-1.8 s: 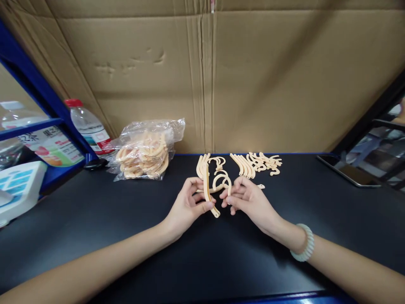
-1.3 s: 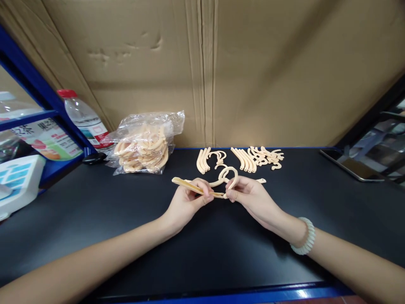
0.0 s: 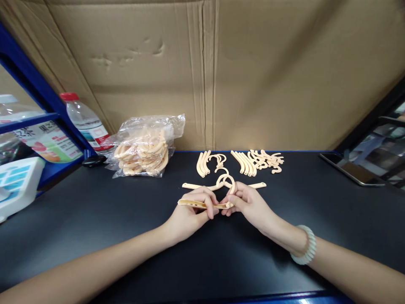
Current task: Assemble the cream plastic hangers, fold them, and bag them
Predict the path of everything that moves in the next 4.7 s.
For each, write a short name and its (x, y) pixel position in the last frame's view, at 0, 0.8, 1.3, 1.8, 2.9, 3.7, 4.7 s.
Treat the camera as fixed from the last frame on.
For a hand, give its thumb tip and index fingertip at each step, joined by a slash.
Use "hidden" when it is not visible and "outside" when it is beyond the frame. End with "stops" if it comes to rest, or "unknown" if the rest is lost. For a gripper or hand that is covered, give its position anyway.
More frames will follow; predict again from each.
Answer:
cream plastic hanger arm: (202, 205) (202, 187) (200, 186) (198, 186) (197, 186) (202, 188) (198, 186)
cream plastic hanger hook: (228, 181) (223, 179) (222, 176) (221, 177) (210, 186) (216, 184) (216, 179)
cream plastic hanger arm: (239, 161) (239, 161) (239, 161) (241, 160) (227, 181) (230, 191) (231, 179)
left hand: (219, 210)/(211, 220) (225, 206)/(215, 198) (223, 202)/(213, 195) (222, 203)/(212, 195) (222, 204)/(211, 192) (225, 208)/(215, 197) (223, 205)/(215, 199)
right hand: (222, 196)/(230, 198) (219, 199)/(224, 202) (243, 173)/(236, 172) (244, 167)/(238, 170) (225, 197)/(224, 191) (225, 203)/(226, 201) (222, 201)/(227, 196)

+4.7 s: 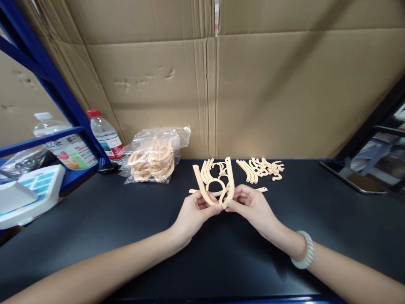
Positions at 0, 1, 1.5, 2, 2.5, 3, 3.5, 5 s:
cream plastic hanger arm: (202, 190) (211, 199) stops
cream plastic hanger hook: (218, 184) (228, 178) stops
cream plastic hanger arm: (231, 183) (247, 197) stops
left hand: (225, 208)/(218, 203) (200, 197)/(200, 195) (197, 195)/(197, 197) (201, 197)/(206, 194) (200, 198)/(205, 197) (199, 197)/(205, 194) (195, 185)/(198, 184) (192, 186)/(197, 185)
right hand: (224, 203)/(229, 200) (261, 196)/(263, 194) (260, 196)/(261, 194) (261, 192)/(259, 193) (263, 195)/(261, 195) (263, 195)/(261, 195) (273, 188)/(263, 187) (272, 188)/(262, 189)

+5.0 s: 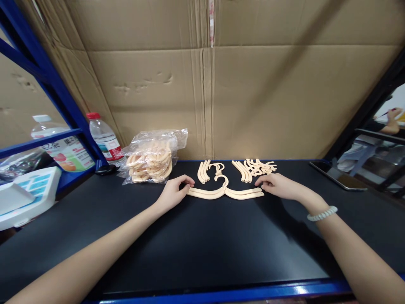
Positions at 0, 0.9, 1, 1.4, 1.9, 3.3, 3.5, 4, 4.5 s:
cream plastic hanger arm: (206, 171) (206, 171) (206, 171) (206, 171) (206, 171) (203, 194) (204, 198) (206, 201) (207, 200)
cream plastic hanger hook: (219, 167) (219, 167) (219, 167) (219, 167) (219, 168) (234, 179) (232, 183) (229, 187) (234, 185)
left hand: (190, 185)/(194, 185) (182, 187)/(194, 185) (181, 188)/(194, 185) (183, 186)/(193, 183) (199, 171)/(196, 169) (209, 195)/(201, 193) (210, 197)/(203, 198) (213, 202)/(210, 203) (214, 203)/(211, 203)
right hand: (265, 186)/(256, 188) (265, 186)/(255, 188) (265, 186)/(255, 187) (259, 179)/(251, 179) (218, 171)/(225, 173) (230, 198)/(230, 199) (231, 202)/(229, 203) (227, 204)/(229, 206) (228, 203)/(233, 202)

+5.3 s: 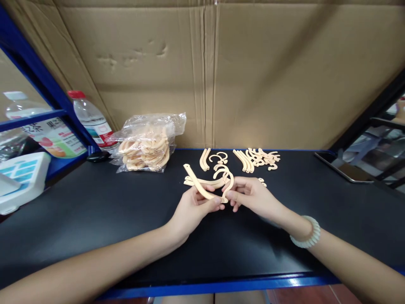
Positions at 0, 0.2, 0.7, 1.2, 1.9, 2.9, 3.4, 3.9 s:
cream plastic hanger hook: (228, 177) (226, 176) (225, 176) (221, 172) (203, 179) (213, 187) (211, 175) (223, 167)
cream plastic hanger arm: (242, 159) (242, 159) (240, 156) (234, 157) (245, 171) (228, 176) (241, 175) (246, 183)
left hand: (225, 199)/(214, 191) (221, 196)/(211, 189) (222, 196)/(211, 188) (219, 194)/(209, 187) (220, 196)/(209, 191) (224, 204)/(214, 194) (220, 197)/(209, 190) (197, 179)/(194, 175)
right hand: (225, 193)/(226, 196) (244, 167)/(242, 168) (244, 168)/(240, 173) (254, 157)/(247, 160) (229, 189)/(229, 182) (225, 199)/(228, 194) (228, 193)/(231, 186) (254, 184)/(257, 183)

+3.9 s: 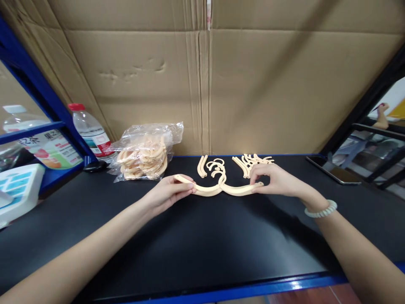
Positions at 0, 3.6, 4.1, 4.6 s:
cream plastic hanger arm: (199, 187) (203, 198) stops
cream plastic hanger arm: (242, 188) (244, 197) (244, 198) (248, 198)
right hand: (251, 190)/(253, 189) (257, 198)/(260, 195) (257, 198)/(260, 195) (246, 178)/(248, 178)

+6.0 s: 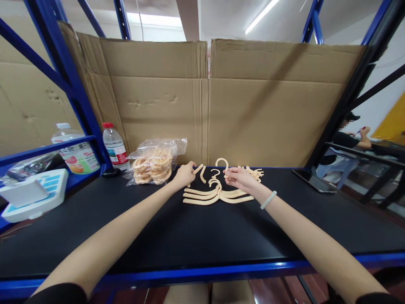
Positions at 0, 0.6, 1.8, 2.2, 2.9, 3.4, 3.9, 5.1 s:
cream plastic hanger arm: (196, 172) (200, 191) (200, 194) (195, 195) (197, 191) (199, 190) (196, 191) (191, 190)
cream plastic hanger hook: (223, 163) (221, 179) (221, 182) (220, 182) (216, 186) (217, 185) (214, 183) (209, 182)
cream plastic hanger arm: (233, 173) (233, 173) (233, 173) (233, 173) (233, 173) (233, 171) (225, 169) (215, 179)
left hand: (198, 173)/(198, 168) (205, 192)/(199, 191) (205, 196)/(204, 196) (211, 198)/(207, 196) (216, 202)/(209, 200) (217, 201)/(210, 200) (213, 200)/(208, 198) (210, 199)/(205, 196)
right hand: (221, 172)/(225, 174) (218, 188)/(219, 192) (215, 191)/(219, 192) (214, 193)/(218, 193) (219, 184)/(221, 188) (237, 182)/(234, 185) (235, 166)/(233, 167) (219, 190)/(220, 178)

